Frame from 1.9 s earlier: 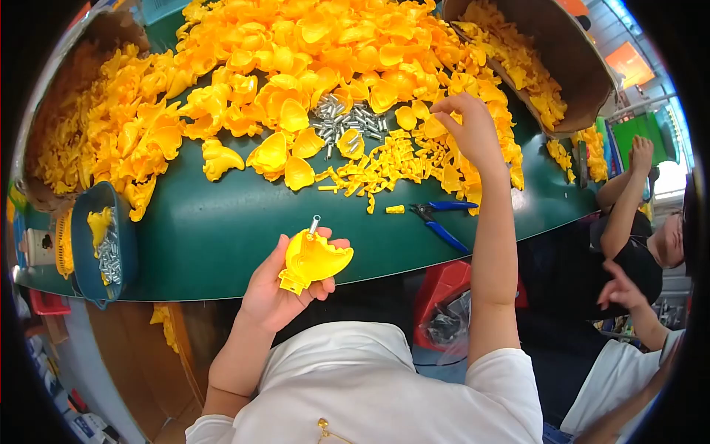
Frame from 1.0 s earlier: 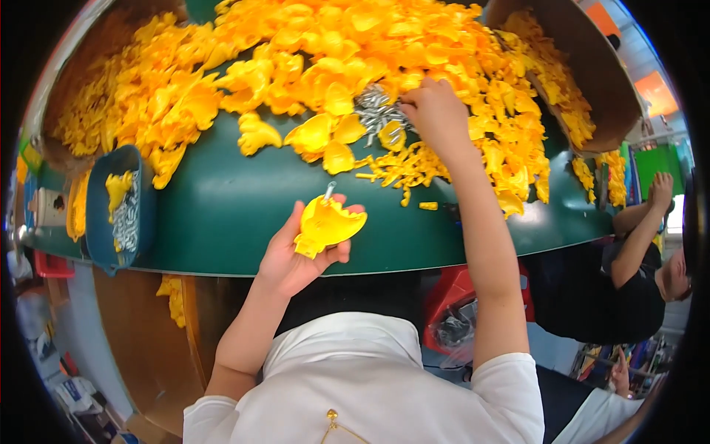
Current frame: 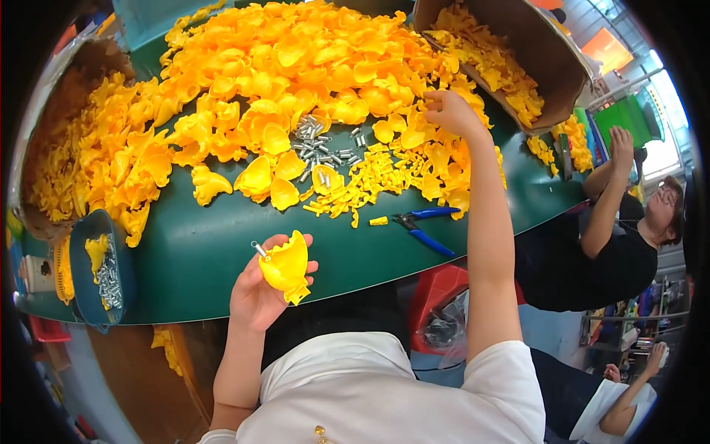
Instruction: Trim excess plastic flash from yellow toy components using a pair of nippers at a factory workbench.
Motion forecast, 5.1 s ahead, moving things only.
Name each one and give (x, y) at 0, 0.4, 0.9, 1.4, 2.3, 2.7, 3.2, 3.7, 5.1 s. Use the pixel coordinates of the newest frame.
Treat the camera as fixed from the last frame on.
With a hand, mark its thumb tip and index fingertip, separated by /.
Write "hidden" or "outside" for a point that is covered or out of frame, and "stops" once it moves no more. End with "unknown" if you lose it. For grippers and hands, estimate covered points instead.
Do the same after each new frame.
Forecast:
yellow toy half shell with spring: (285, 266) (283, 275) (262, 284) (289, 291) (295, 280) (299, 283) (297, 286) (301, 292) (298, 298)
yellow toy half shell: hidden (395, 196) (323, 256) (311, 281) (309, 272) (300, 270) (299, 272) (301, 281) (298, 284)
left hand: (257, 269)/(285, 235) (253, 286)/(285, 237) (254, 309)/(252, 245) (308, 320)/(281, 254) (291, 290)/(270, 241) (286, 294)/(284, 252) (278, 299)/(281, 254) (311, 323)/(289, 266) (299, 304)/(291, 271)
right hand: (429, 115)/(426, 98) (391, 167)/(372, 159) (323, 281)/(325, 243) (318, 304)/(307, 261) (309, 300)/(295, 252) (320, 299)/(320, 265) (310, 307)/(317, 263) (316, 314)/(317, 276) (310, 317)/(313, 285)

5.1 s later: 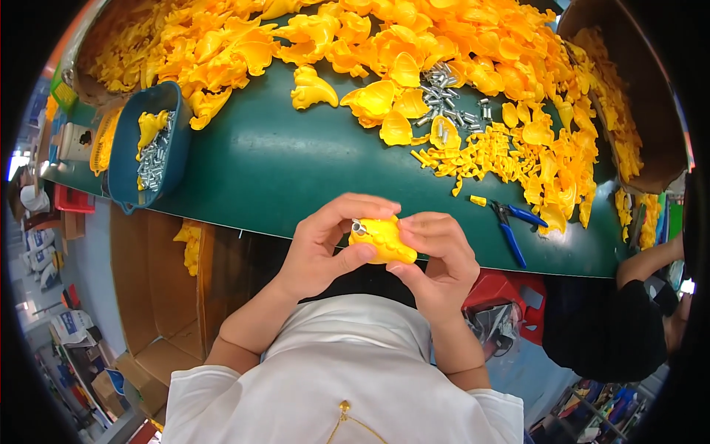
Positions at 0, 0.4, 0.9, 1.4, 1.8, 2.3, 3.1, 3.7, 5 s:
yellow toy half shell with spring: (377, 246) (376, 240) (173, 273) hidden hidden hidden hidden hidden hidden
yellow toy half shell: (384, 231) (381, 228) (170, 267) hidden hidden hidden hidden hidden hidden
yellow toy half shell: (312, 89) (312, 89) (312, 89) (314, 99) (348, 191) (358, 204) (370, 206) (369, 204) (357, 236)
small yellow cup-shaped piece: (396, 130) (396, 130) (396, 130) (391, 164) (393, 188) stops
small metal spring: hidden hidden hidden hidden hidden (423, 123) hidden hidden (385, 249)
left hand: (376, 253)/(383, 213) (377, 249)/(377, 217) (185, 275)/(174, 249) (302, 116)/(328, 86) (341, 214)/(331, 202) (350, 236)/(355, 201) (357, 232)/(361, 226) (357, 233)/(370, 219) (353, 251)/(361, 240)
right hand: (379, 272)/(400, 239) (383, 249)/(396, 231) (413, 150)/(418, 136) (406, 164)/(401, 141) (416, 185)/(417, 167) (430, 136)/(427, 126) (400, 215)/(402, 210) (403, 231)/(399, 210) (388, 256)/(390, 247)

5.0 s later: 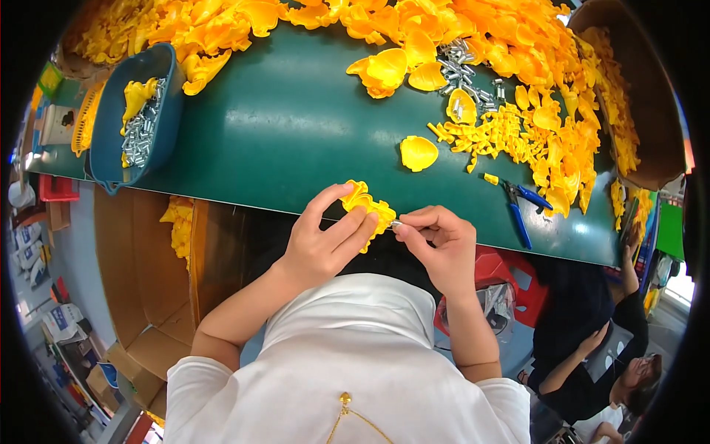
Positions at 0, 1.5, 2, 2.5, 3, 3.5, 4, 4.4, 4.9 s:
yellow toy half shell: (368, 211) (371, 205) (367, 201) (372, 202) (395, 212) (411, 225) (405, 203) (388, 203) (402, 212)
small yellow cup-shaped piece: (418, 153) (427, 164) (373, 192) (376, 192) hidden hidden hidden hidden hidden
small metal spring: (396, 225) (400, 219) (401, 218) (402, 217) (410, 203) (419, 188) (389, 169) (365, 186) (398, 227)
yellow toy half shell: hidden hidden hidden hidden hidden (569, 130) (512, 164) (452, 194) (426, 214)
left hand: (361, 227)/(371, 215) (364, 224)/(372, 213) (364, 221)/(373, 212) (364, 223)/(376, 209) (328, 245)/(352, 178) (385, 203)/(421, 194) (374, 185)/(403, 170) (376, 216)/(386, 152) (406, 259)/(415, 168)
right hand: (399, 232)/(402, 223) (433, 168)/(435, 160) (389, 191)/(391, 185) (396, 204)/(386, 179) (415, 205)/(406, 177) (560, 123)/(562, 109) (517, 172)/(524, 157) (440, 222)/(452, 195) (415, 243)/(429, 191)

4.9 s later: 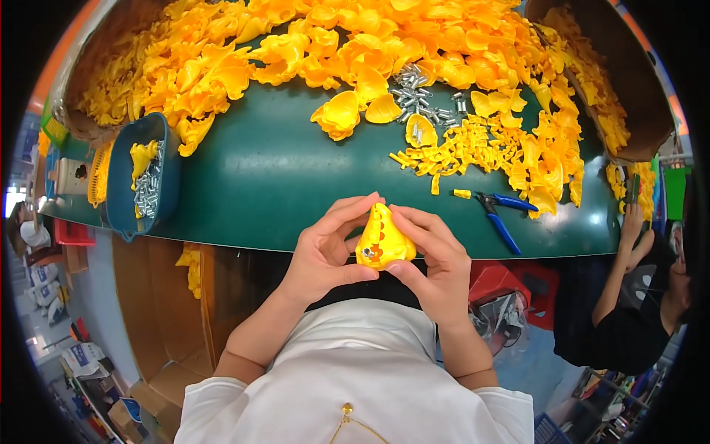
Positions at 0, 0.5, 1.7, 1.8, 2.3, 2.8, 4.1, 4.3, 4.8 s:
yellow toy half shell: (369, 240) (371, 244) (372, 228) (371, 230) (375, 246) (376, 247) (397, 236) (395, 234) (386, 248)
small metal spring: (367, 253) (374, 255) (343, 206) (337, 212) (333, 232) (332, 237) (361, 215) (361, 210) (367, 210)
yellow toy half shell: (394, 239) (393, 242) (378, 214) (377, 216) (380, 232) (381, 232) (402, 224) (400, 222) (395, 237)
blue-handled nippers: hidden hidden hidden hidden hidden hidden (492, 208) (491, 214) (453, 255)
left hand: (379, 281)/(376, 198) (378, 278)/(378, 200) (377, 230)/(369, 191) (377, 235)/(366, 193) (380, 269)/(375, 216) (380, 282)/(373, 220) (397, 240)/(399, 210) (395, 240)/(399, 209) (395, 237)/(399, 221)
right hand: (388, 266)/(392, 217) (382, 268)/(387, 223) (382, 251)/(397, 224) (383, 254)/(397, 225) (382, 271)/(400, 227) (382, 282)/(404, 229) (492, 221)/(508, 219) (475, 238)/(505, 222) (467, 243)/(448, 244)

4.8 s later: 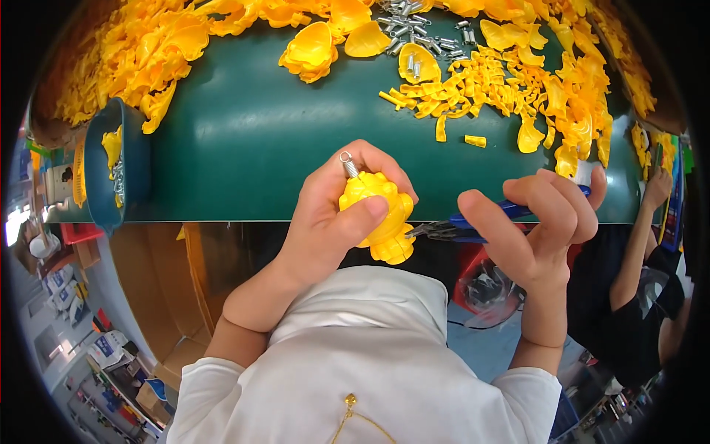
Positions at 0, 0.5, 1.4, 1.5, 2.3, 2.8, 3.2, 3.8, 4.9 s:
yellow toy half shell: (376, 215) (378, 217) (375, 228) (374, 230) (372, 205) (379, 208) (386, 214) (388, 215) (375, 221)
small metal spring: (349, 166) (355, 167) (338, 215) (336, 219) (314, 190) (326, 182) (339, 194) (339, 190) (379, 187)
yellow toy half shell: (388, 200) (390, 201) (384, 210) (383, 211) (378, 184) (387, 189) (393, 196) (395, 197) (397, 192)
blue-handled nippers: (466, 225) (464, 224) (462, 231) (461, 232) (471, 193) (467, 158) stops
left hand: (387, 202)/(394, 179) (389, 200)/(398, 183) (386, 237)/(393, 200) (384, 239)/(393, 200) (384, 221)/(373, 171) (412, 239)/(387, 176) (415, 248)/(397, 180) (409, 245)/(390, 176) (395, 252)/(393, 150)
right hand: (484, 204)/(460, 209) (479, 200)/(456, 216) (485, 248)/(474, 201) (485, 249)/(475, 202) (478, 218)/(485, 165) (422, 254)/(409, 193) (426, 238)/(417, 188) (430, 245)/(420, 196) (407, 213)/(388, 160)

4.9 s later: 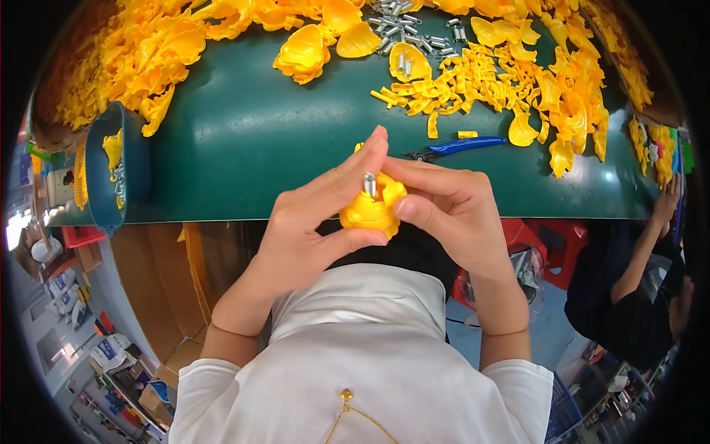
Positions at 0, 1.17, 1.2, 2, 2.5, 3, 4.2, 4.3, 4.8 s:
yellow toy half shell: (366, 218) (362, 243) (365, 245) (391, 251) (397, 255) (400, 249) (394, 240) (394, 240) (369, 225)
small metal spring: (369, 184) (360, 217) (363, 220) (389, 228) (396, 245) (404, 243) (400, 238) (397, 237) (362, 180)
yellow toy half shell: (387, 189) (396, 173) (397, 174) (425, 184) (422, 189) (424, 183) (416, 178) (416, 177) (421, 183)
left hand: (387, 248)/(382, 148) (379, 271)/(384, 181) (381, 274)/(387, 185) (407, 278)/(405, 188) (407, 268)/(409, 199) (410, 259)/(411, 203) (400, 251)/(404, 194) (400, 251)/(407, 191) (376, 245)/(399, 164)
right hand: (397, 209)/(378, 158) (434, 204)/(447, 177) (432, 203)/(445, 178) (468, 207)/(473, 197) (490, 209)/(495, 187) (443, 193)/(455, 186) (555, 187)/(527, 189) (561, 181)/(542, 181) (451, 244)/(408, 130)

